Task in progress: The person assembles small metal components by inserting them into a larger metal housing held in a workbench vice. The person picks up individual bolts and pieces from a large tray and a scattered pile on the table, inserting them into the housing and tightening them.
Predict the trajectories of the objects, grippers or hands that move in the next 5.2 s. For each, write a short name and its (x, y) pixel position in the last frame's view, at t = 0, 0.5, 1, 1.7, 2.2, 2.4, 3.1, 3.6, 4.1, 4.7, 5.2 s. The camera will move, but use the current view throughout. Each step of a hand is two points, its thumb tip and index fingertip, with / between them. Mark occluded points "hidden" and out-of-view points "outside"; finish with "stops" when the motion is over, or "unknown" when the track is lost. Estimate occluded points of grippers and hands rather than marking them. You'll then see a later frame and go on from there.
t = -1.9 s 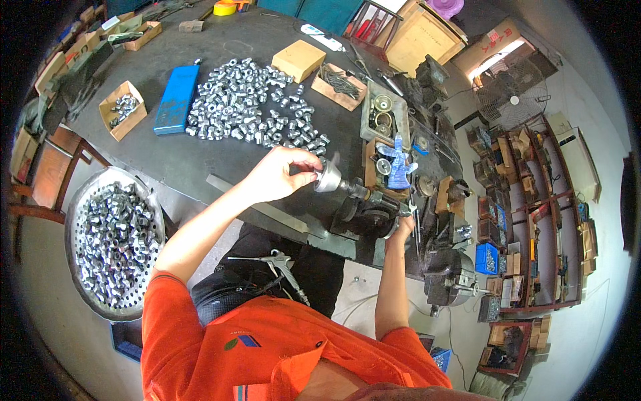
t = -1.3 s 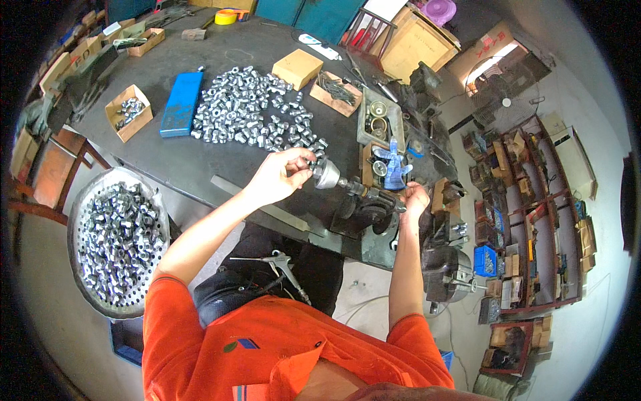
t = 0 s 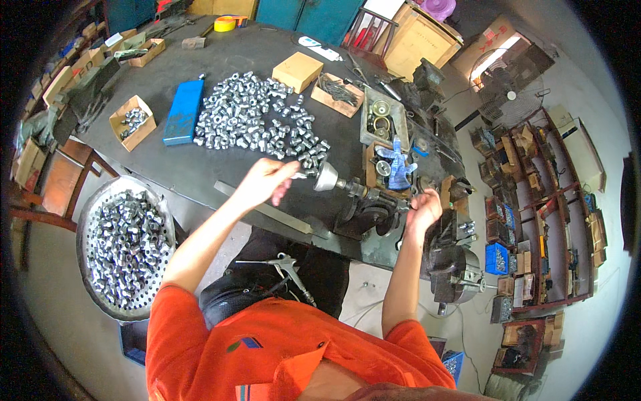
hand crank of bench threading tool: (418, 203) (394, 242) (393, 238) (392, 240) (392, 243) (394, 241) (420, 206) (403, 224) (416, 198) (402, 221) (420, 235)
small silver metal fitting: (298, 175) (104, 225) hidden hidden hidden hidden hidden hidden hidden hidden hidden
small silver metal fitting: hidden hidden (306, 169) (298, 178) (312, 172) (311, 171) (312, 174) (315, 175) (314, 174) (308, 173) (126, 230)
left hand: (296, 165)/(286, 187) (111, 219)/(102, 228) (302, 180)/(304, 169) (292, 191)/(291, 186) (307, 177)/(316, 170) (310, 175)/(318, 171) (308, 182)/(316, 170) (313, 184)/(320, 171) (314, 170)/(314, 175) (304, 166)/(305, 171) (127, 227)/(128, 229)
right hand: (431, 193)/(426, 191) (409, 237)/(406, 235) (408, 230)/(402, 228) (409, 232)/(402, 230) (408, 234)/(403, 231) (409, 234)/(404, 231) (436, 190)/(431, 189) (404, 214)/(401, 214) (426, 188)/(421, 187) (410, 214)/(403, 214) (443, 228)/(438, 226)

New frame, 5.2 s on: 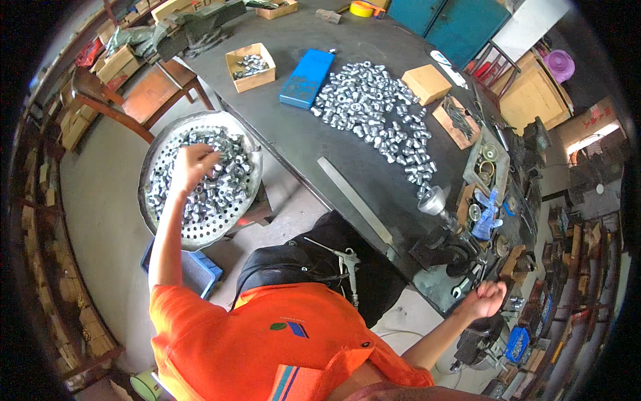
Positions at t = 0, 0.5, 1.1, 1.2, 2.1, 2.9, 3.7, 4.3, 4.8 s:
hand crank of bench threading tool: (481, 287) (453, 275) (452, 279) (453, 278) (454, 283) (485, 248) (485, 246) (463, 273) (485, 280)
small silver metal fitting: hidden hidden (419, 178) (419, 178) (424, 187) (425, 188) (422, 186) (414, 180) (200, 137)
left hand: (216, 156)/(216, 158) (330, 148)/(336, 143) (421, 192)/(420, 185) (418, 193)/(419, 185) (424, 186)/(425, 188) (425, 191)/(431, 188) (429, 178)/(415, 192) (421, 163)/(403, 181) (207, 136)/(199, 151)
right hand: (502, 290)/(499, 286) (471, 275)/(467, 271) (468, 281)/(464, 276) (468, 281)/(465, 277) (471, 282)/(469, 279) (499, 241)/(494, 237) (494, 241)/(489, 241) (474, 270)/(469, 267) (504, 283)/(501, 278)

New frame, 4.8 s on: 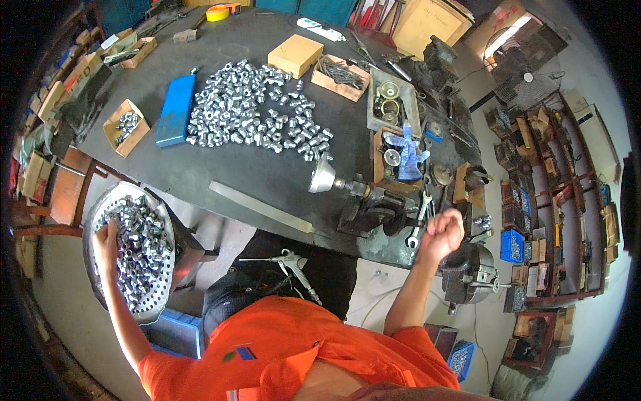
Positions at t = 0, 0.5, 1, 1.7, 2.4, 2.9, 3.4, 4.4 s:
hand crank of bench threading tool: (432, 225) (410, 218) (405, 232) (403, 233) (407, 239) (422, 237) (422, 194) (433, 216)
small silver metal fitting: hidden hidden (310, 159) (298, 174) (312, 172) (311, 172) (311, 171) (305, 170)
left hand: (114, 221)/(115, 237) (302, 148)/(288, 139) (302, 170)/(306, 164) (300, 172)/(295, 169) (309, 173)/(313, 168) (305, 178)/(312, 168) (307, 179)/(314, 166) (303, 170)/(309, 164)
right hand: (455, 218)/(448, 215) (420, 210)/(415, 209) (419, 223)/(413, 221) (418, 224)/(414, 221) (427, 229)/(419, 229) (441, 228)/(436, 226) (430, 183)/(422, 185) (454, 206)/(448, 203)

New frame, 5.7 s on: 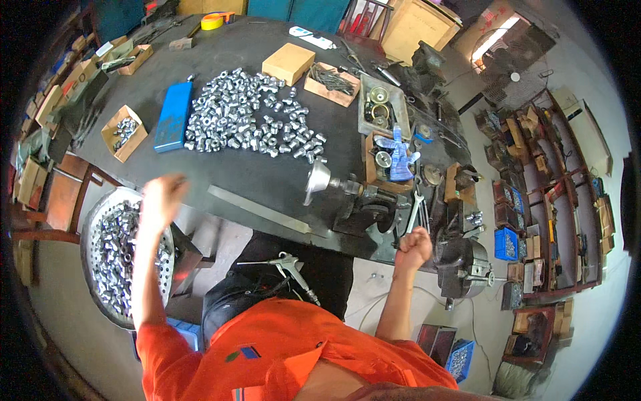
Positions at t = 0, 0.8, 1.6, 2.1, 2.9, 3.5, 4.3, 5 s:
hand crank of bench threading tool: (406, 241) (394, 229) (396, 232) (401, 237) (414, 204) (410, 216) (414, 211) (422, 230)
small silver metal fitting: hidden (308, 156) (300, 167) (310, 171) (308, 171) (310, 172) (302, 170) (111, 230)
left hand: (185, 189)/(185, 180) (312, 164)/(305, 158) (293, 172)/(298, 159) (306, 170)/(312, 166) (310, 178)/(314, 167) (311, 171)/(311, 176) (295, 159)/(290, 182) (119, 230)/(111, 223)
right hand: (421, 232)/(416, 231) (400, 226)/(398, 221) (408, 226)/(405, 222) (417, 227)/(411, 225) (413, 195)/(408, 194) (412, 201)/(407, 202) (414, 203)/(410, 196) (448, 222)/(439, 216)

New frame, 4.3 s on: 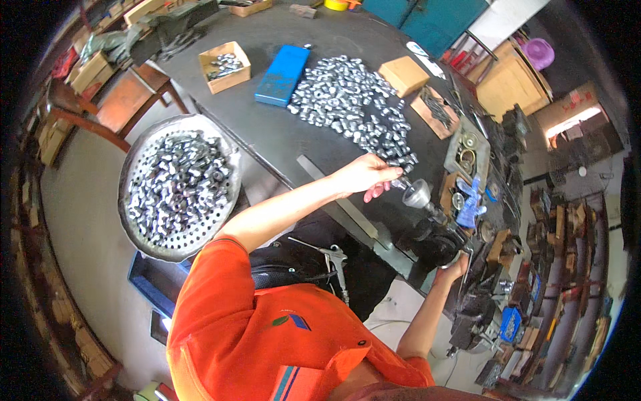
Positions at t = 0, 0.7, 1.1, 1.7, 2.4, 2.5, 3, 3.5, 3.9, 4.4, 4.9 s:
hand crank of bench threading tool: (460, 257) (466, 277) (442, 273) (441, 270) (441, 272) (442, 272) (469, 270) (459, 250) (451, 279) (461, 247) (462, 284)
small silver metal fitting: (400, 182) (176, 154) hidden hidden hidden hidden hidden hidden hidden hidden hidden
small silver metal fitting: hidden hidden hidden (384, 186) (406, 184) stops
left hand: (399, 170)/(384, 187) (186, 158)/(178, 147) (376, 174)/(379, 167) (380, 192)/(382, 185) (403, 187)/(409, 183) (402, 189)/(408, 183) (402, 183)/(411, 176) (404, 188)/(410, 183) (401, 192)/(410, 185) (408, 180)/(408, 182) (408, 179)/(405, 183)
right hand: (463, 250)/(462, 242) (489, 278)/(485, 270) (458, 271)/(453, 267) (457, 270)/(452, 264) (456, 270)/(455, 265) (456, 270)/(455, 265) (486, 267)/(483, 263) (464, 244)/(462, 240) (465, 276)/(464, 272) (466, 239)/(460, 239) (482, 283)/(479, 276)

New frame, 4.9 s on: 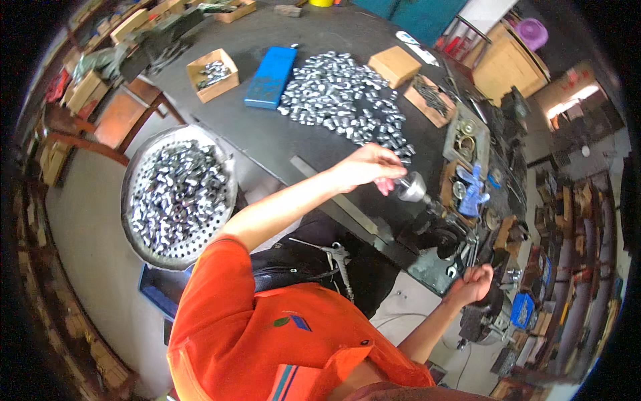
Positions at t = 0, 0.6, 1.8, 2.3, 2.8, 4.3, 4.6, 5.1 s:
hand crank of bench threading tool: (469, 275) (482, 243) (447, 261) (447, 261) (449, 266) (477, 257) (479, 226) (462, 245)
small silver metal fitting: (400, 179) (252, 168) hidden hidden hidden hidden hidden hidden
small silver metal fitting: hidden hidden (392, 154) (402, 180) stops
left hand: (404, 171)/(402, 175) (247, 164)/(247, 167) (388, 165)/(384, 158) (400, 173)/(404, 171) (401, 173)/(401, 178) (398, 185)/(408, 176) (399, 185)/(408, 172) (402, 182)/(406, 178)
right hand: (489, 273)/(485, 266) (501, 233)/(499, 227) (462, 257)/(458, 253) (464, 258)/(460, 253) (467, 259)/(462, 255) (496, 254)/(491, 250) (491, 221)/(487, 215) (468, 233)/(463, 233)

